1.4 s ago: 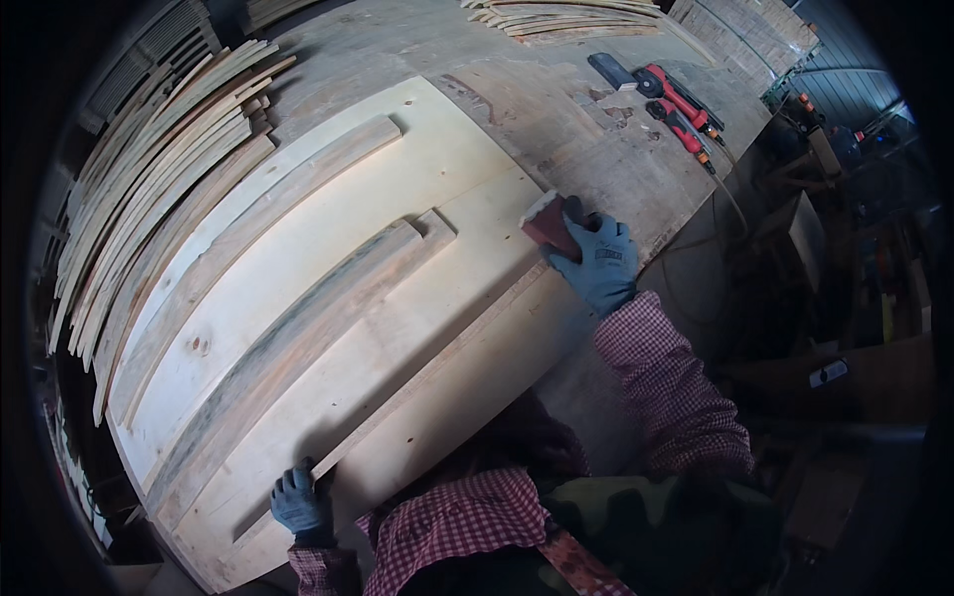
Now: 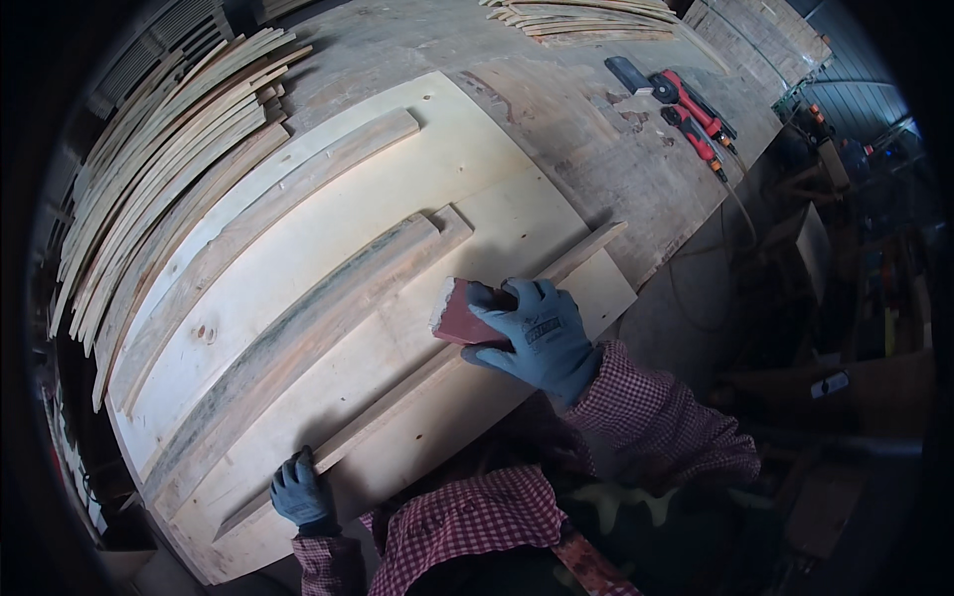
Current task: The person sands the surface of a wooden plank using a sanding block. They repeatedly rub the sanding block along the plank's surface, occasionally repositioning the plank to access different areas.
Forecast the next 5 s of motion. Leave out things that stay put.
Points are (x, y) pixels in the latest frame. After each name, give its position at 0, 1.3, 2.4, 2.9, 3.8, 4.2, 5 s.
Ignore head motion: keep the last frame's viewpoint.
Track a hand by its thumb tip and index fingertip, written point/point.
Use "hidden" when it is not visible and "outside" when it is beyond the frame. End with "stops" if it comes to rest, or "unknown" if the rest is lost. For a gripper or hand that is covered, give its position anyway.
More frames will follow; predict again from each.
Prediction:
reddish sanding block: (473, 313) (606, 217) (530, 271) (441, 332) (574, 215) (598, 191) (511, 287)
long pale wooden plank: (432, 367) (440, 360) (429, 364) (424, 366) (425, 348) (426, 353) (425, 368)
left hand: (310, 468)/(304, 447) (326, 457)/(307, 440) stops
right hand: (482, 342)/(486, 283) (585, 247)/(608, 217) (530, 298)/(548, 253) (453, 354)/(456, 305) (547, 238)/(584, 211) (580, 219)/(599, 189) (538, 291)/(512, 253)

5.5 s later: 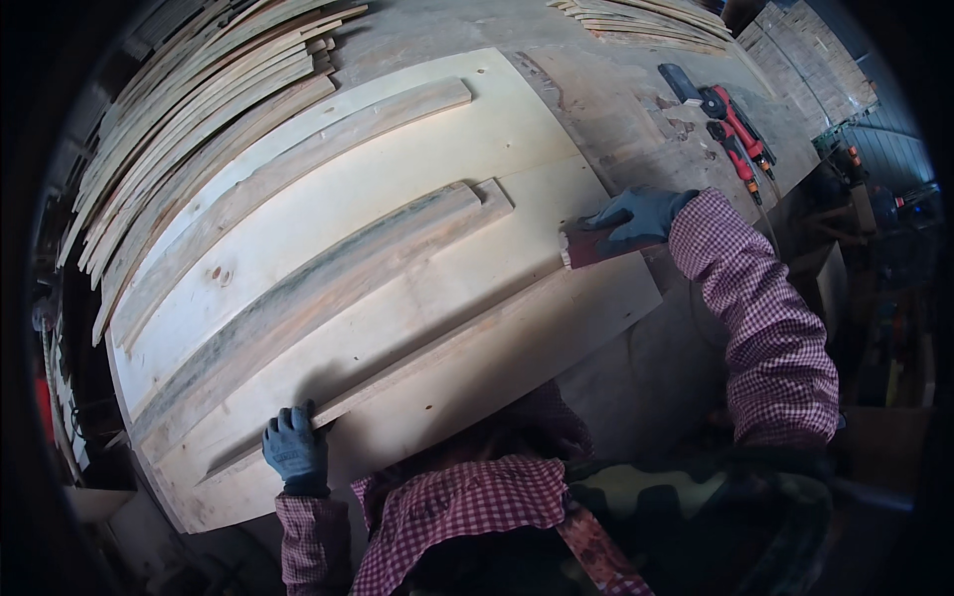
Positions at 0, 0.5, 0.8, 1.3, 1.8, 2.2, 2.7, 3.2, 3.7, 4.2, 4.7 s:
reddish sanding block: (599, 243) (553, 253) (598, 231) (579, 225) (336, 387) (382, 387) (453, 331) (204, 450) (324, 382) (370, 387) (227, 437)
long pale wooden plank: (440, 341) (432, 345) (427, 351) (417, 348) (379, 372) (381, 380) (395, 360) (382, 371) (394, 362) (409, 371) (393, 366)
left hand: (320, 426)/(307, 404) (324, 422)/(309, 404) (331, 418)/(313, 404) (332, 412)/(313, 397) (345, 412)/(283, 361) (394, 419)/(355, 346) (490, 364)/(476, 297) (227, 447)/(191, 435) (355, 393)/(308, 353) (390, 391)/(353, 360) (247, 439)/(215, 422)
right hand: (602, 251)/(585, 225) (573, 270)/(556, 233) (600, 266)/(605, 223) (566, 257)/(589, 216) (362, 420)/(337, 375) (406, 431)/(361, 338) (497, 304)/(501, 282) (489, 322)/(491, 296) (500, 315)/(500, 291) (523, 322)/(503, 298) (516, 319)/(504, 295)

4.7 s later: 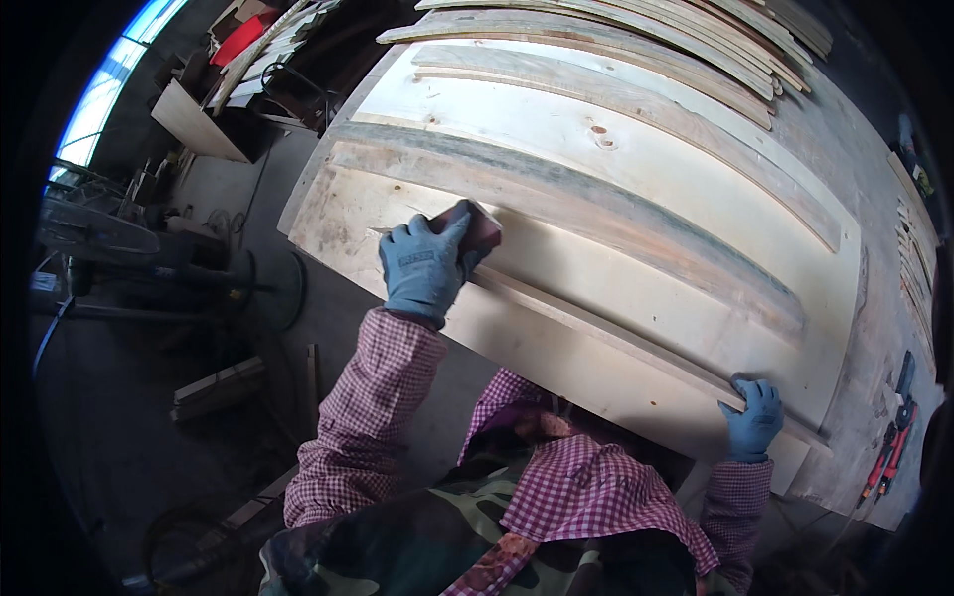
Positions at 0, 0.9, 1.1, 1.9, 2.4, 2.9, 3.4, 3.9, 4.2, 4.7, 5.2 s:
reddish sanding block: (465, 232) (599, 311) (417, 207) (380, 198) (668, 367) (529, 232) (497, 215) (645, 297) (541, 248) (679, 342) (670, 330)
long pale wooden plank: (619, 337) (621, 322) (610, 318) (620, 328) (615, 326) (637, 317) (633, 321) (643, 326) (654, 328) (641, 320) (645, 327)
left hand: (480, 254)/(469, 211) (614, 338)/(615, 281) (447, 227)/(424, 185) (400, 207)/(376, 179) (661, 402)/(695, 359) (542, 258)/(540, 212) (519, 245)/(513, 199) (638, 334)/(662, 284) (534, 276)/(559, 228) (661, 375)/(694, 334) (667, 359)/(687, 314)
right hand: (722, 406)/(737, 386) (734, 396)/(747, 387) (730, 395)/(744, 387) (725, 393)/(739, 381) (724, 396)/(740, 382) (731, 377)/(753, 334) (762, 347)/(793, 325) (763, 350)/(792, 326) (755, 345)/(785, 320) (771, 351)/(791, 329) (766, 350)/(785, 327)

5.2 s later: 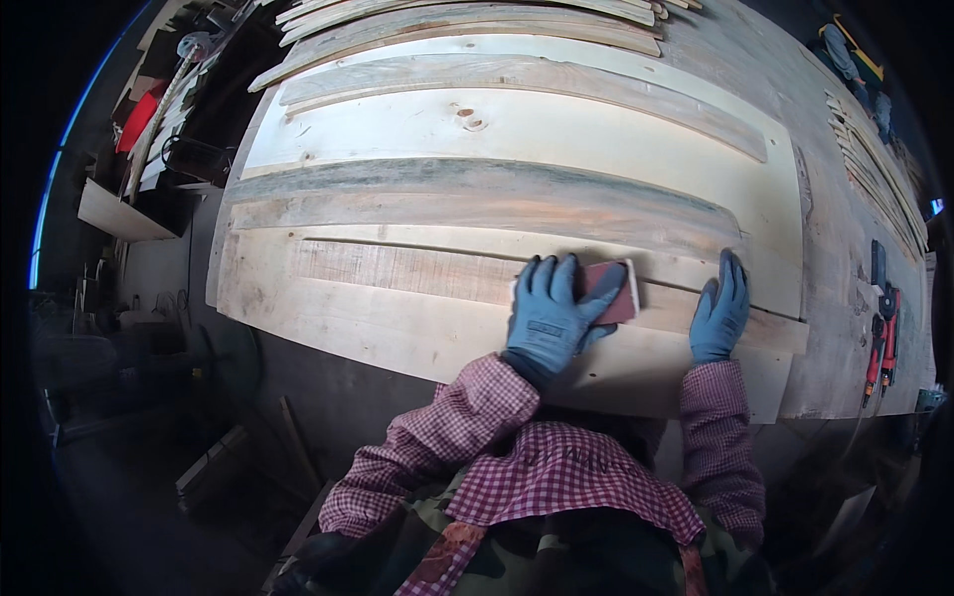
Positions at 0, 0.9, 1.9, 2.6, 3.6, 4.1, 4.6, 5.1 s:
reddish sanding block: (593, 294) (533, 295) (293, 261) (459, 277) (393, 263) (622, 332) (565, 292) (346, 271)
long pale wooden plank: (574, 294) (544, 279) (534, 294) (549, 296) (571, 319) (571, 315) (574, 324) (562, 333)
left hand: (601, 323)/(607, 272) (548, 315)/(535, 263) (282, 268)/(270, 258) (475, 303)/(446, 242) (419, 290)/(402, 223) (624, 370)/(645, 307) (582, 319)/(569, 247) (363, 291)/(333, 236)
right hand: (712, 282)/(727, 253) (727, 282)/(737, 256) (718, 307)/(722, 290) (719, 308)/(722, 287) (662, 349)/(701, 313) (667, 348)/(702, 310) (664, 351)/(704, 322) (662, 353)/(705, 330)

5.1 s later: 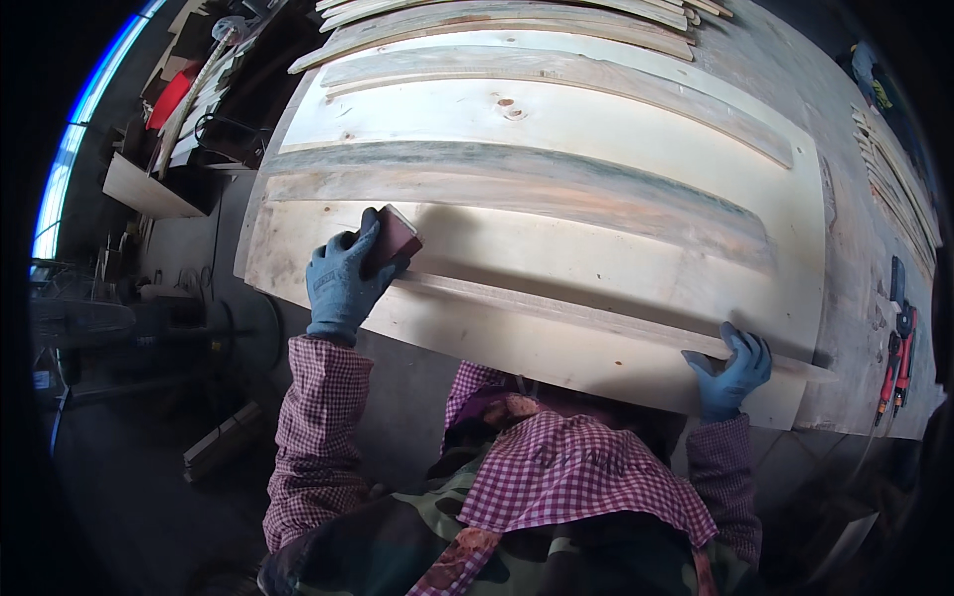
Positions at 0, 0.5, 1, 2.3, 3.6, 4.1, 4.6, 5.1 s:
reddish sanding block: (385, 244) (664, 327) (357, 233) (661, 303) (395, 255) (399, 257) (397, 264) (398, 265)
long pale wooden plank: (590, 322) (581, 307) (585, 296) (587, 283) (529, 177) (563, 78) (536, 78) (542, 78)
left hand: (400, 265)/(375, 210) (663, 370)/(690, 310) (374, 249)/(339, 216) (667, 347)/(689, 283) (413, 279)/(379, 238) (420, 279)/(389, 244) (417, 286)/(384, 247) (414, 292)/(384, 248)
right hand: (687, 349)/(729, 328) (703, 342)/(733, 316) (688, 356)/(718, 298) (724, 331)/(730, 282) (720, 237)/(718, 202) (730, 121)/(723, 121) (670, 156)/(656, 80) (677, 136)/(663, 85)

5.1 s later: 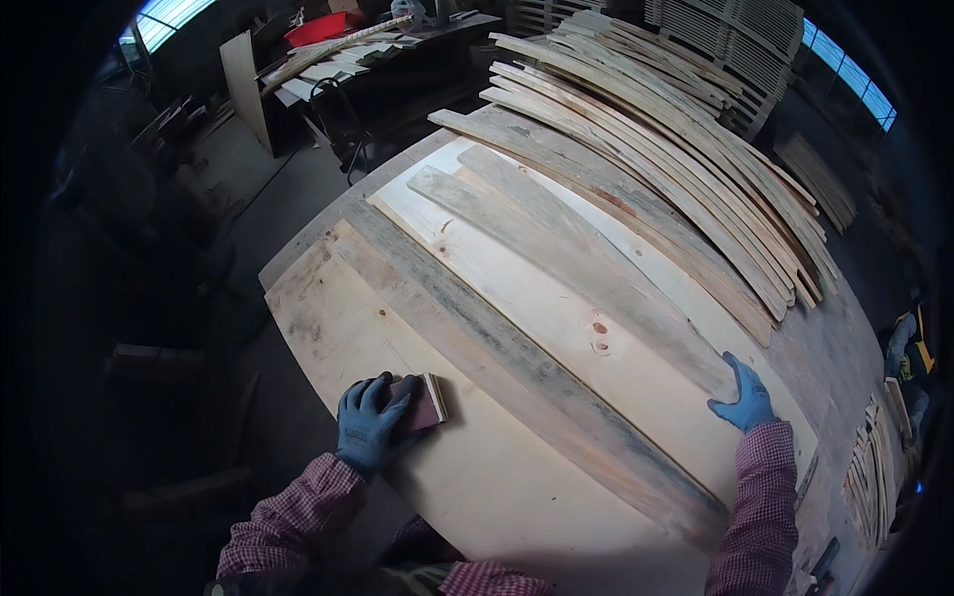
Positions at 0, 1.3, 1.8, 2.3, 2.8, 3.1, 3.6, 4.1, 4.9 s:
reddish sanding block: (416, 405) (418, 406) (415, 400) (600, 263) (465, 182) (517, 204) (539, 230) (440, 156) (683, 413)
long pale wooden plank: (634, 291) (614, 287) (620, 286) (622, 287) (612, 286) (618, 291) (619, 289) (605, 287) (648, 318)
left hand: (416, 435)/(412, 385) (418, 435)/(414, 387) (416, 432)/(408, 381) (607, 288)/(613, 249) (476, 197)/(465, 170) (526, 225)/(526, 187) (552, 256)/(549, 213) (449, 160)/(423, 150) (673, 445)/(700, 403)
right hand: (710, 408)/(727, 354) (711, 406)/(730, 358) (708, 411)/(734, 358) (707, 412)/(732, 362) (703, 415)/(729, 364) (710, 425)/(736, 373) (713, 423)/(739, 371) (706, 420)/(731, 369) (699, 401)/(732, 341)

